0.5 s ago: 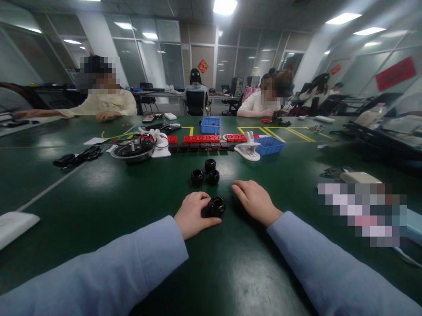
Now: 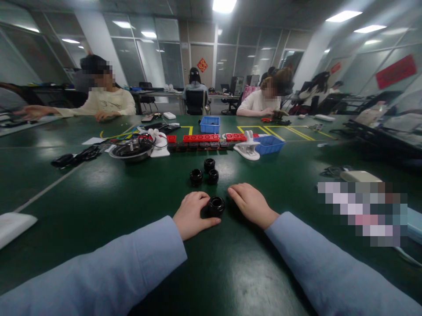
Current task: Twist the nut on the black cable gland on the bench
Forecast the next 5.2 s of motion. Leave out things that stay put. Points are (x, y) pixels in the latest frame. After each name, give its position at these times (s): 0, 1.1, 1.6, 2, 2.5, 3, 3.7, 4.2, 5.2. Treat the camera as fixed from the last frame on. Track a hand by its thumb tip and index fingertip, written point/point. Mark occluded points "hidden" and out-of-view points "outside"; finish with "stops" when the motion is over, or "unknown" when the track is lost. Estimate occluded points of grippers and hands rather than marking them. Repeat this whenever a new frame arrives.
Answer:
right hand: (228, 190)/(228, 195) (221, 200)/(217, 193) (221, 201)/(215, 197) (219, 202)/(215, 197) (220, 205)/(217, 198) (225, 204)/(218, 196) (204, 238)/(202, 211) (226, 194)/(234, 205) (229, 192)/(232, 194)

